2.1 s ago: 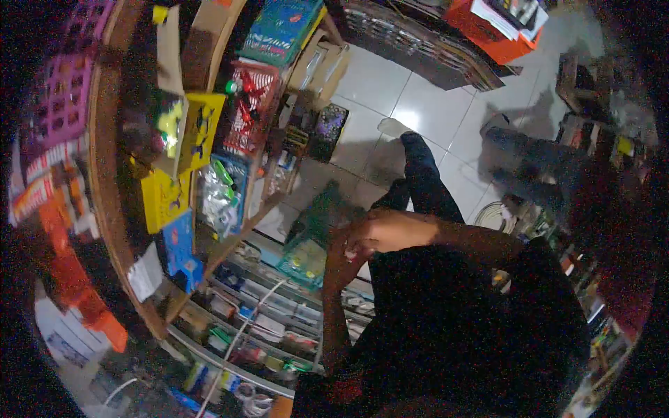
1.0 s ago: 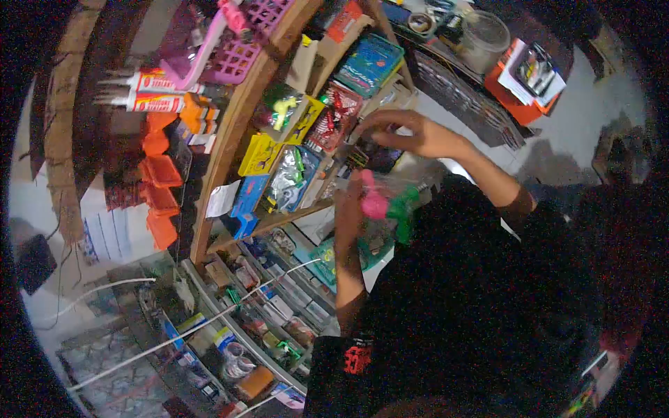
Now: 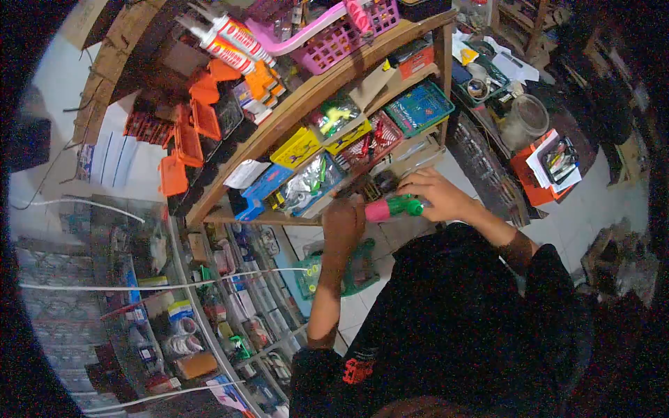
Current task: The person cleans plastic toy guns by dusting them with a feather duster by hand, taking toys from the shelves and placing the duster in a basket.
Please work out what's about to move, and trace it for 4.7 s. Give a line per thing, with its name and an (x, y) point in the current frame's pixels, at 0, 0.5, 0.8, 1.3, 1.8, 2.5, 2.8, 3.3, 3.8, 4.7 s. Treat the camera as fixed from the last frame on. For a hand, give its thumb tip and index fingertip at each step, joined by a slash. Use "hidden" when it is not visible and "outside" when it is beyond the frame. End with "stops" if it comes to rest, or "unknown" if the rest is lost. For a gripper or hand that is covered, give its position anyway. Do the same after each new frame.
pink and green plastic toy in clear bag: (392, 207) (375, 228) (374, 239) (383, 228) (378, 220) (393, 245) (362, 246) (373, 242) (362, 245) (342, 237)
left hand: (360, 203)/(352, 209) (345, 224)/(348, 235) (349, 228)/(365, 231) (358, 216)/(359, 224) (347, 200)/(364, 204) (366, 233)/(374, 232) (340, 249)/(351, 232) (338, 234)/(345, 239) (330, 230)/(335, 235) (318, 232)/(323, 241)
right hand: (415, 206)/(401, 194) (391, 233)/(388, 234) (411, 247)/(418, 216) (393, 238)/(392, 240) (414, 234)/(423, 200) (411, 245)/(408, 254) (395, 258)/(397, 228) (392, 257)/(382, 232) (375, 250)/(374, 259) (349, 255)/(343, 204)

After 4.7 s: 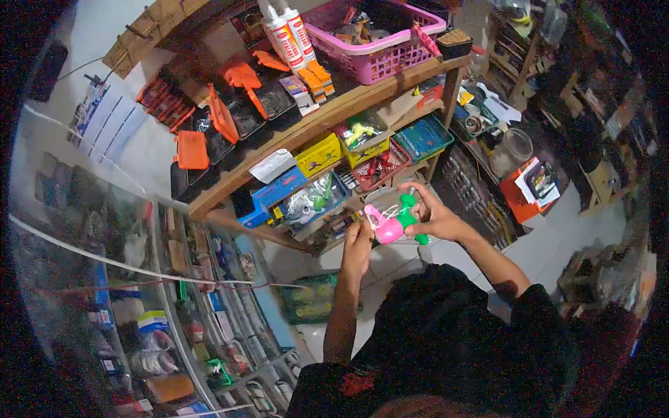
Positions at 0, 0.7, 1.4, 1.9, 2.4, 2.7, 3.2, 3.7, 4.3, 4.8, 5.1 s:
pink and green plastic toy in clear bag: (395, 220) (426, 187) (425, 181) (407, 181) (355, 190) (328, 189) (351, 188) (312, 158) (317, 153) (316, 168) (326, 196)
black feather duster with pink handle: (401, 21) (401, 21) (401, 21) (401, 21) (401, 18) (418, 23) (405, 8) (352, 194) (358, 197) (352, 205) (376, 163)
left hand: (365, 220)/(369, 230) (400, 189)/(403, 190) (408, 185)/(406, 187) (402, 184)/(397, 183) (349, 208)/(348, 202) (329, 206)/(327, 199) (330, 204)/(333, 197) (300, 195)/(300, 186) (340, 190)/(317, 180) (319, 206)/(312, 196) (325, 204)/(322, 192)
right hand: (408, 233)/(402, 187) (437, 200)/(448, 160) (434, 191)/(442, 157) (445, 98)/(431, 93) (422, 26)/(417, 30) (449, 65)/(441, 60) (449, 29)/(445, 36) (426, 195)/(428, 200) (435, 196)/(427, 191) (436, 197)/(432, 196) (450, 181)/(460, 189)

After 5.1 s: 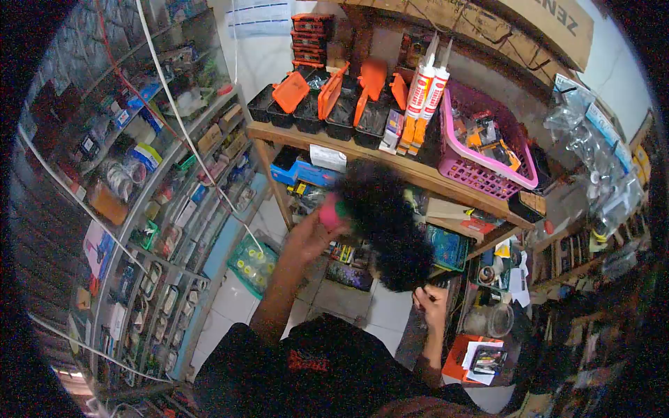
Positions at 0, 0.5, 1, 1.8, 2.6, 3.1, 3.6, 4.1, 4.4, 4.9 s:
pink and green plastic toy in clear bag: (334, 212) (334, 245) (297, 219) (294, 223) (278, 243) (290, 244) (285, 256) (280, 268) (267, 264) (251, 258)
black feather duster with pink handle: (389, 228) (371, 241) (345, 229) (337, 233) (328, 241) (337, 246) (348, 268) (327, 247) (308, 256) (304, 246)
left hand: (329, 216)/(336, 207) (321, 225)/(324, 212) (285, 218)/(283, 217) (285, 225)/(284, 223) (272, 254)/(273, 258) (283, 252)/(284, 252) (291, 260)/(299, 260) (266, 248)/(267, 255) (252, 237)/(245, 230) (288, 225)/(287, 217)
right hand: (419, 289)/(420, 301) (412, 291)/(417, 303) (387, 284)/(389, 294) (380, 286)/(381, 294) (387, 299)/(392, 311) (388, 308)/(392, 310) (430, 293)/(430, 287) (383, 301)/(386, 308) (382, 302)/(389, 312) (372, 300)/(375, 298)

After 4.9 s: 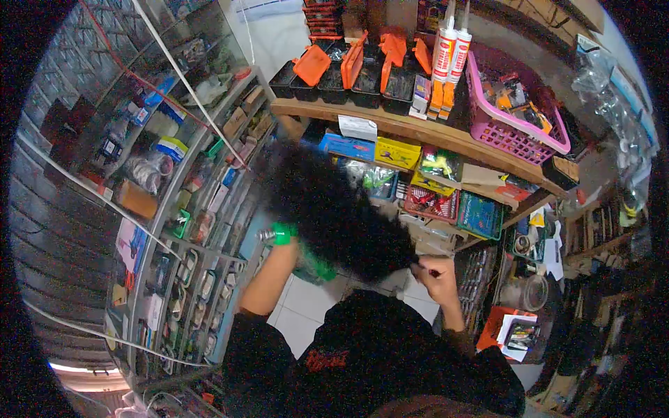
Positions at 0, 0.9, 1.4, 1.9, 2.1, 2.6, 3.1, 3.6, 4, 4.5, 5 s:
pink and green plastic toy in clear bag: (286, 234) (278, 224) (288, 223) (310, 230) (307, 232) (301, 237) (309, 218) (302, 204) (305, 189) (318, 196) (333, 204)
black feather duster with pink handle: (340, 217) (347, 218) (352, 215) (361, 214) (349, 226) (354, 216) (358, 207) (361, 209) (333, 243) (356, 222) (375, 206)
left hand: (322, 197)/(321, 189) (347, 221)/(345, 198) (354, 222)/(355, 201) (355, 240)/(359, 222) (357, 241)/(362, 223) (354, 245)/(360, 228) (339, 241)/(344, 228) (339, 208)/(340, 198) (333, 201)/(335, 193) (323, 204)/(328, 200) (312, 192)/(319, 195)
right hand: (411, 270)/(414, 268) (414, 269)/(414, 262) (418, 269)/(418, 265) (423, 266)/(425, 261) (421, 268)/(422, 263) (422, 261)/(424, 262) (410, 265)/(410, 263) (402, 273)/(400, 269) (396, 275)/(396, 274) (418, 266)/(420, 265) (425, 261)/(426, 263)

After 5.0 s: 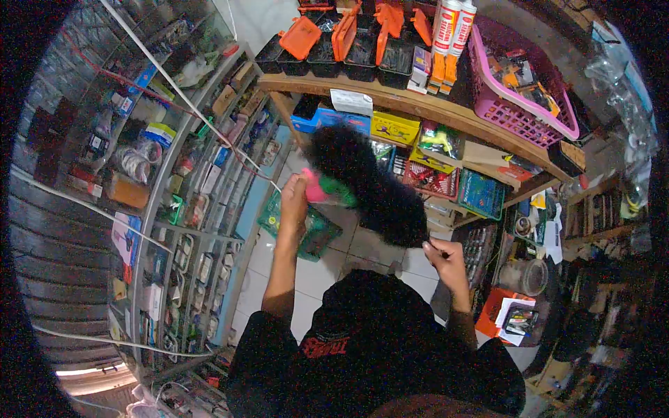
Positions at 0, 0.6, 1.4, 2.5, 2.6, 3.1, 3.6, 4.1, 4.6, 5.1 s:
pink and green plastic toy in clear bag: (326, 188) (306, 182) (322, 154) (308, 163) (306, 170) (304, 163) (288, 181) (383, 213) (379, 206) (410, 228)
black feather duster with pink handle: (371, 188) (353, 196) (338, 208) (351, 221) (351, 227) (341, 262) (362, 203) (571, 112) (548, 141) (548, 141)
left hand: (302, 176)/(311, 179) (295, 178)/(298, 185) (293, 176)/(297, 182) (323, 185)/(326, 190) (336, 195)/(347, 193) (321, 180)/(337, 178) (330, 191)/(353, 193) (373, 200)/(379, 199) (357, 206)/(358, 207) (391, 220)/(391, 223)
right hand: (425, 248)/(426, 250) (396, 257)/(395, 253) (403, 254)/(408, 263) (410, 256)/(415, 264) (413, 262)/(417, 271) (405, 268)/(403, 263) (422, 245)/(425, 253) (575, 134)/(571, 121) (568, 155)/(562, 146) (422, 240)/(418, 229)

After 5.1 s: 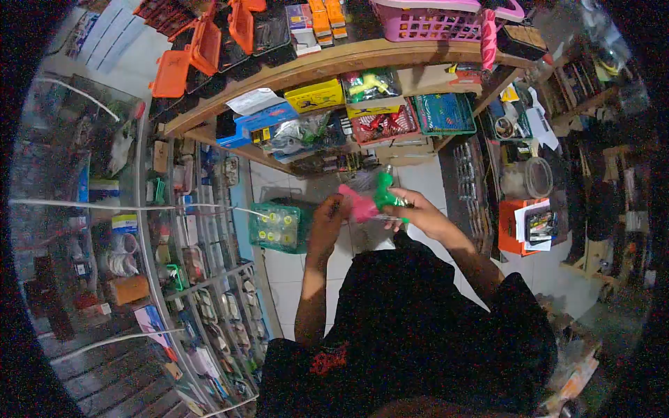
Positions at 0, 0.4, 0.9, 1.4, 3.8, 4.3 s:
pink and green plastic toy in clear bag: (372, 202) (389, 134) (391, 93) hidden hidden hidden
left hand: (349, 204)/(350, 205) (331, 181)/(338, 177) (347, 212)/(352, 213) (333, 210)/(339, 212) (327, 233)/(331, 235) (343, 227)/(344, 218)
right hand: (390, 210)/(381, 198) (405, 139)/(399, 133) (395, 80)/(388, 79) (373, 66)/(368, 62) (381, 101)/(391, 92) (396, 194)/(407, 189)

